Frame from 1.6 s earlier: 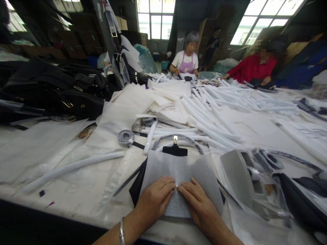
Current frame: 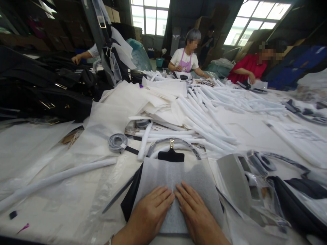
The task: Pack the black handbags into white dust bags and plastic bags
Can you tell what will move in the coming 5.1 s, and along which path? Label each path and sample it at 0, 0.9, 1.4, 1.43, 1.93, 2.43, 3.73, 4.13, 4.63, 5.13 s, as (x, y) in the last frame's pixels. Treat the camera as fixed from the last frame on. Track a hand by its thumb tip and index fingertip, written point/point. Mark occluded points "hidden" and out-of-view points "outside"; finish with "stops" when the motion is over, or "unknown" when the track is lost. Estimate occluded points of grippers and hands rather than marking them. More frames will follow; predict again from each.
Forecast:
black handbag: (172, 191) (172, 191) (172, 191) (172, 191) (170, 184) (170, 178) (171, 184) (170, 189) stops
thin white protective sheet: (176, 193) (175, 172) (172, 163) (172, 163) (172, 160) (172, 152) (173, 167) (175, 187) (170, 231) (170, 231)
left hand: (164, 205)/(176, 197) (157, 193)/(166, 190) (155, 179)/(158, 171) (154, 179)/(158, 171) (159, 179)/(157, 165) (158, 165)/(160, 165) (166, 198)/(168, 176) (164, 207)/(168, 179) (166, 220)/(170, 185) (166, 218)/(169, 184)
right hand: (191, 208)/(175, 194) (187, 202)/(182, 186) (190, 184)/(186, 173) (189, 184)/(186, 173) (186, 183)/(185, 170) (188, 164)/(183, 163) (179, 188)/(180, 167) (181, 192)/(179, 172) (181, 184)/(179, 170) (170, 159)/(170, 156)

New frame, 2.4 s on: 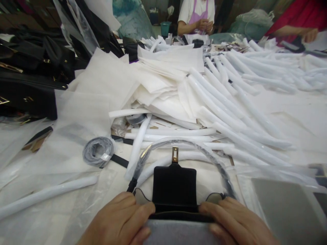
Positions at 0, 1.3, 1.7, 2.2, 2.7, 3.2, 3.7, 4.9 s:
black handbag: (175, 216) (175, 226) (175, 239) (175, 239) (173, 242) outside outside outside
thin white protective sheet: (176, 233) (179, 243) outside hidden hidden hidden hidden hidden
left hand: (147, 228)/(155, 210) outside/(170, 221) outside/(170, 229) outside/(173, 242) outside/(171, 241) outside outside outside
right hand: (210, 215)/(198, 200) outside/(192, 202) outside/(190, 209) (195, 242)/(190, 209) (175, 193)/(174, 184) outside outside outside

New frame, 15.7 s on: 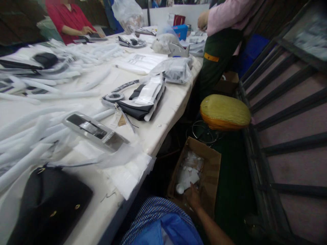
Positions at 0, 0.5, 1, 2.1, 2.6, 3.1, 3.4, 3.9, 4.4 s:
right hand: (184, 187)/(186, 182) outside (78, 229)/outside outside outside unknown

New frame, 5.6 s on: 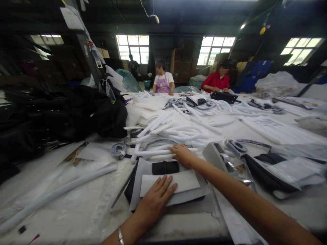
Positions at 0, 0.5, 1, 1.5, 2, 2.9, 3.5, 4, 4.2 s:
white foam tube: (165, 152) (193, 222) (198, 196) (125, 211) (125, 211) (178, 204) (167, 207) (170, 206) (175, 205)
left hand: (165, 202)/(176, 186) (169, 193)/(178, 184) (170, 205)/(178, 184) (169, 197)/(179, 187) (166, 199)/(180, 186) (168, 202)/(181, 187) (163, 197)/(183, 187) stops
right hand: (171, 154)/(168, 149) (218, 218)/(207, 209) (182, 205)/(175, 198) (194, 196)/(183, 187) (200, 195)/(193, 184) (215, 201)/(209, 188) (213, 192)/(208, 190) (213, 190)/(213, 193) (226, 192)/(223, 202)

